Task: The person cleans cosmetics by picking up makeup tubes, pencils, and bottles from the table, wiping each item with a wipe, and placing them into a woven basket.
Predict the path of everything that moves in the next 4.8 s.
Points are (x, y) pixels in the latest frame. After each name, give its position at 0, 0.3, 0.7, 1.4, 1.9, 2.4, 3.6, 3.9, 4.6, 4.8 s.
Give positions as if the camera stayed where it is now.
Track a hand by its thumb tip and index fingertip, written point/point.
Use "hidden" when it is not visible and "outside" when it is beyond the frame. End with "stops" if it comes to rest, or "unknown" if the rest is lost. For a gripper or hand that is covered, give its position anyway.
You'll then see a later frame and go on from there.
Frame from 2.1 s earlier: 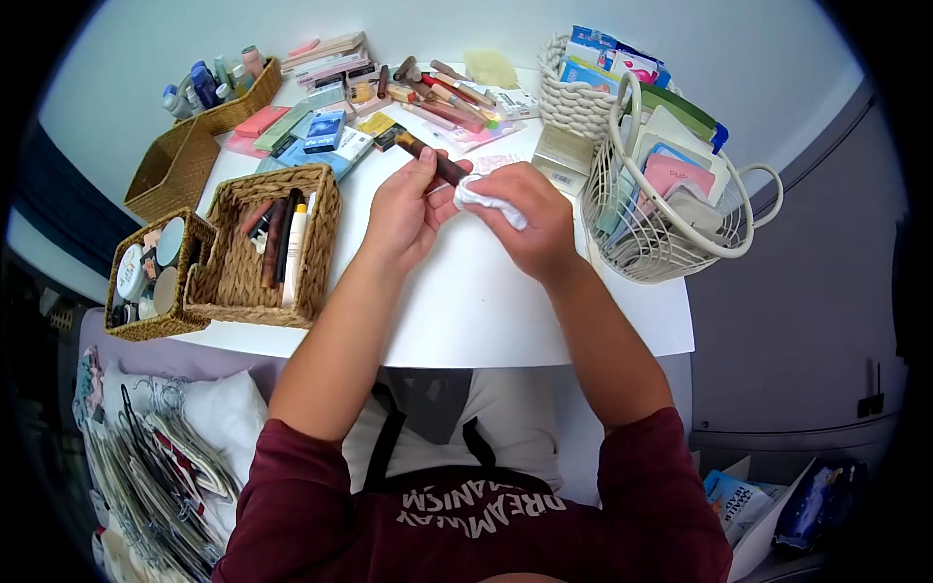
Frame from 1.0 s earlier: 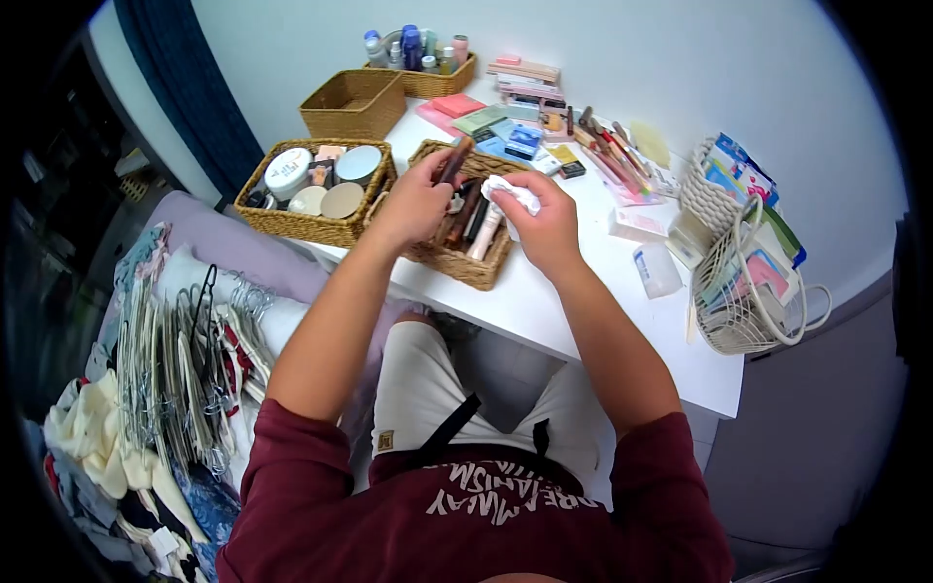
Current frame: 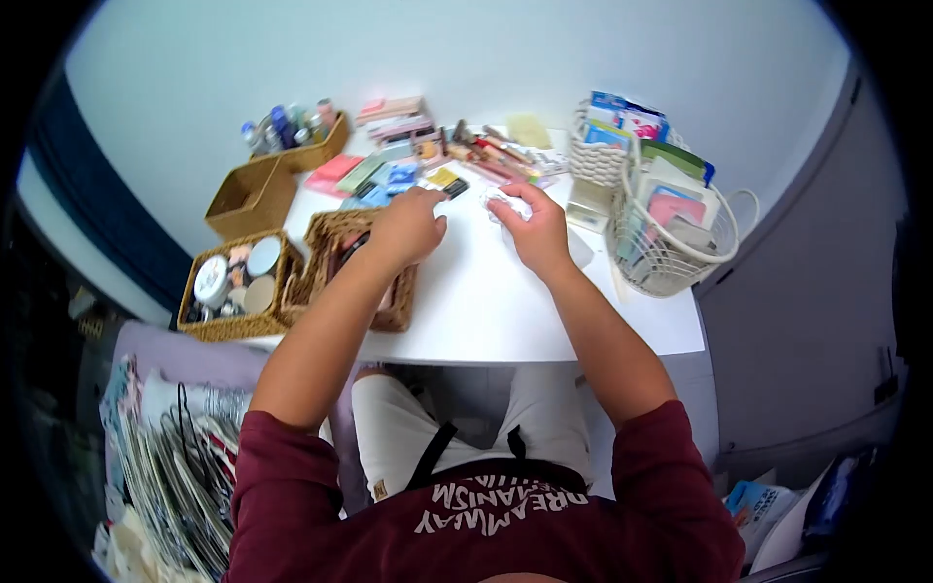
white wipe: (506, 204) (571, 181) (570, 189) (565, 198) (557, 204) (522, 249) (556, 205) (528, 242) (526, 243) (534, 233)
slim pale pink makeup tube: hidden hidden hidden (504, 188) (531, 230) (509, 208) (536, 215) (522, 197) (527, 196) (509, 196)
left hand: (440, 220)/(439, 200) (490, 179)/(499, 171) (492, 179)/(490, 177) (496, 174)/(520, 181) (525, 206)/(544, 217) (498, 198)/(518, 197) (529, 204)/(546, 213) (505, 197)/(527, 198) (511, 201)/(529, 197) (512, 204)/(520, 199)
right hand: (491, 204)/(498, 196) (559, 183)/(564, 177) (559, 187)/(565, 182) (555, 195)/(561, 187) (549, 205)/(552, 189) (515, 252)/(508, 240) (549, 212)/(548, 195) (520, 240)/(514, 227) (520, 242)/(517, 231) (531, 236)/(527, 225)

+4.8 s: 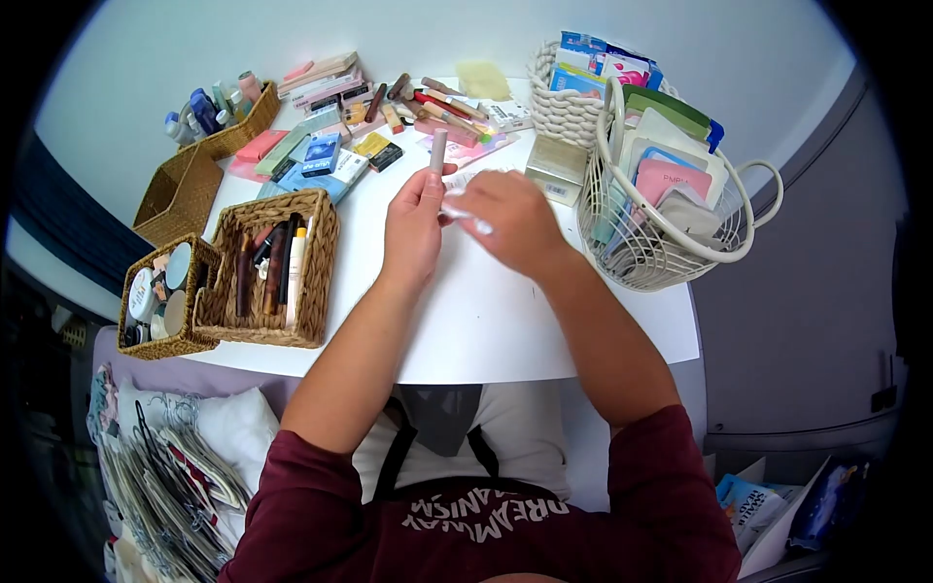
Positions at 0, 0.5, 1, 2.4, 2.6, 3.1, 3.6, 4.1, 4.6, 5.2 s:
white wipe: (468, 217) (474, 197) (503, 177) (493, 180) (401, 213) (248, 272) (321, 252) (516, 128) (518, 140) (496, 160)
slim pale pink makeup tube: (436, 166) (472, 168) (450, 188) (413, 196) (316, 196) (231, 261) (240, 270) (250, 280) stops
left hand: (439, 176)/(453, 169) (462, 189)/(483, 185) (453, 192)/(452, 175) (395, 171)/(426, 180) (320, 199)/(347, 202) (234, 265)/(239, 242) (277, 250)/(283, 223) (434, 138)/(437, 114) (445, 127)/(449, 124) (444, 156)/(456, 136)
right hand: (466, 221)/(456, 207) (471, 202)/(463, 185) (488, 186)/(490, 163) (468, 183)/(479, 169) (380, 219)/(387, 202) (233, 284)/(241, 267) (303, 255)/(314, 234) (505, 132)/(514, 119) (507, 142)/(514, 129) (485, 160)/(494, 144)

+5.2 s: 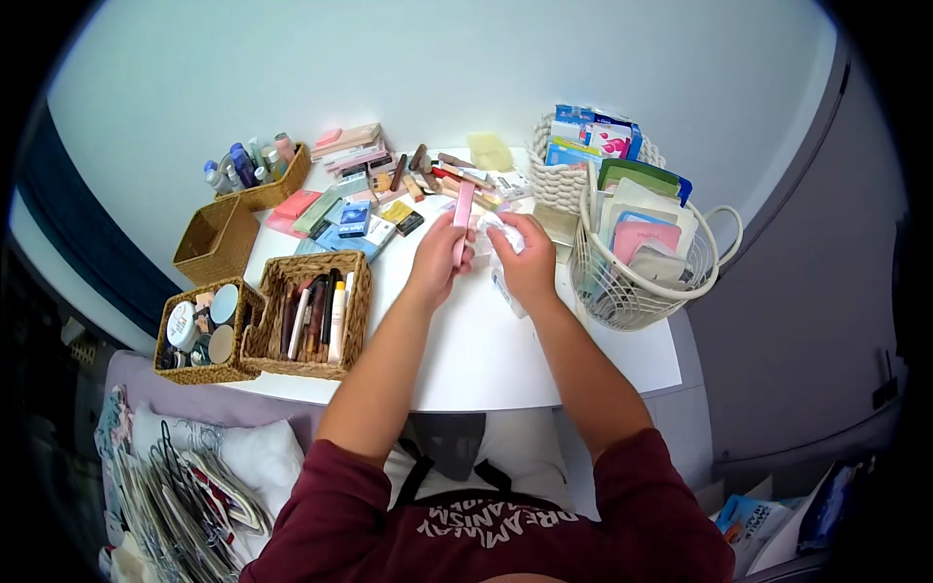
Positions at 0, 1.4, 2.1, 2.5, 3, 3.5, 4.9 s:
white wipe: (501, 232) (489, 251) (503, 243) (455, 296) (480, 267) (495, 261) (485, 260)
rectangular pink lip gloss: (462, 219) (474, 241) (481, 264) (438, 241) (470, 261) (467, 262) (445, 252)
left hand: (462, 228)/(470, 211) (465, 248)/(482, 245) (474, 255)/(490, 252) (428, 242)/(444, 231) (450, 246)/(473, 245) (471, 267)/(469, 245) (428, 242)/(450, 241)
right hand: (493, 232)/(500, 219) (487, 258)/(481, 238) (498, 247)/(493, 222) (455, 299)/(439, 288) (476, 270)/(469, 253) (485, 264)/(486, 249) (475, 263)/(479, 249)

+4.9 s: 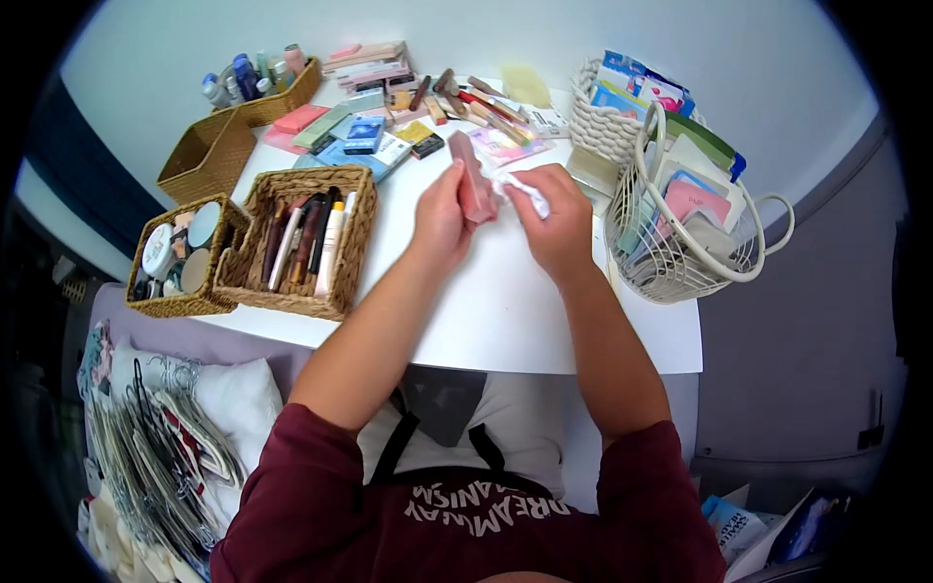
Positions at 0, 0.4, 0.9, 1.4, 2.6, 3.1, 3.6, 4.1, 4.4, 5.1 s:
white wipe: (523, 191) (436, 210) (299, 236) (384, 218) (551, 109) (542, 166) (547, 178) (485, 225) (561, 177) (542, 184)
rectangular pink lip gloss: (472, 176) (393, 203) (248, 218) (255, 250) stops
beige concealer tube: (499, 122) (499, 122) (499, 122) (499, 122) (503, 113) (492, 151) (505, 204) (464, 159) (517, 183) (498, 169)
left hand: (453, 162)/(479, 165) (392, 186)/(408, 169) (252, 229)/(254, 205) (319, 210)/(324, 186) (494, 108)/(495, 105) (491, 139)/(511, 146) (490, 168)/(521, 185) (450, 151)/(480, 149) (510, 181)/(530, 195) (487, 170)/(508, 176)
right hand: (510, 192)/(517, 176) (416, 213)/(420, 195) (286, 244)/(293, 225) (366, 218)/(377, 200) (544, 106)/(550, 101) (533, 164)/(541, 153) (537, 181)/(539, 159) (483, 230)/(472, 212) (547, 174)/(553, 157) (531, 188)/(533, 166)

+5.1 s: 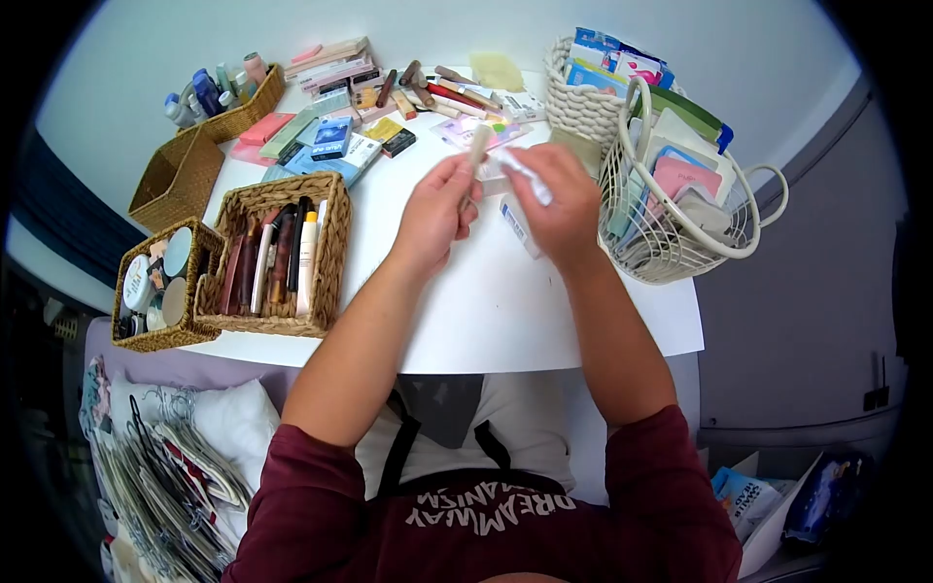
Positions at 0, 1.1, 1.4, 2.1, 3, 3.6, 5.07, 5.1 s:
white wipe: (522, 173) (480, 215) (508, 182) (478, 210) (539, 164) (512, 182) (409, 202) (418, 193)
beige concealer tube: (474, 160) (472, 160) (454, 153) (453, 146) (491, 182) (443, 159) hidden hidden
left hand: (462, 163)/(485, 167) (446, 157)/(485, 172) (459, 165)/(469, 165) (451, 160)/(458, 147) (471, 191)/(478, 170) (431, 148)/(452, 149) (302, 211)/(288, 186) (309, 205)/(297, 179)
right hand: (511, 178)/(511, 155) (468, 218)/(460, 200) (497, 185)/(496, 164) (473, 215)/(464, 197) (519, 167)/(523, 154) (495, 186)/(500, 164) (386, 205)/(395, 184) (395, 196)/(404, 175)

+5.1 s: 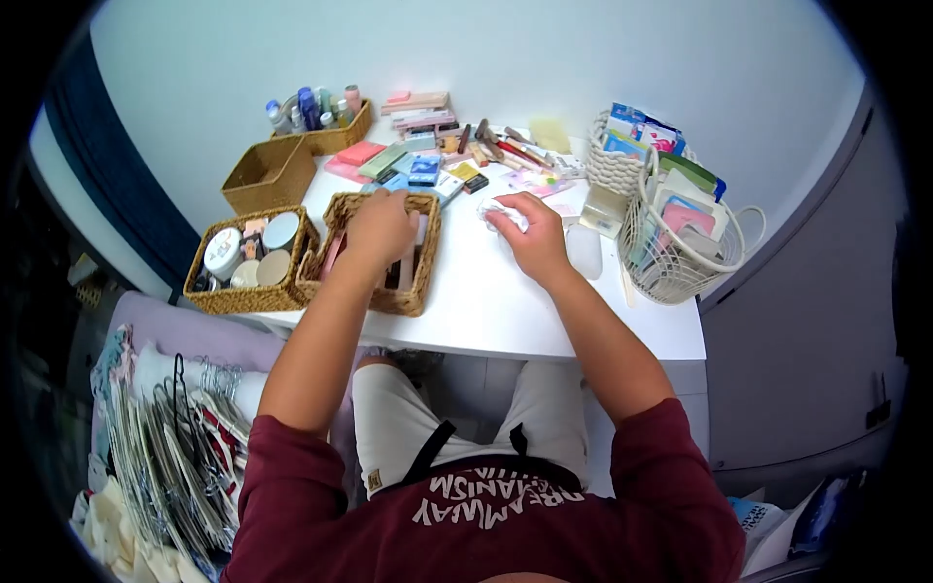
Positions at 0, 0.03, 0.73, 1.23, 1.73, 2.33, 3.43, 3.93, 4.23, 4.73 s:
white wipe: (504, 216) (511, 211) (562, 137) (562, 150) (580, 195) (545, 223) (537, 246) (572, 212) (536, 247) (571, 213)
purple and gold mascara tube: (483, 130) (483, 130) (483, 130) (488, 120) (520, 209) (511, 219) (507, 208) (540, 235) (511, 203) (544, 225)
left hand: (415, 214)/(403, 196) (422, 211)/(411, 192) (494, 156)/(498, 149) (512, 138)/(511, 134) (525, 173)/(550, 183) (514, 183)/(533, 185) (508, 186)/(524, 185) (535, 200)/(560, 221) (512, 188)/(532, 190) (536, 195)/(560, 215)
right hand: (491, 215)/(496, 203) (497, 210)/(502, 198) (555, 136)/(560, 132) (553, 150)/(559, 144) (574, 193)/(579, 185) (540, 228)/(538, 213) (536, 252)/(528, 241) (567, 216)/(567, 201) (534, 251)/(528, 240) (564, 218)/(564, 203)

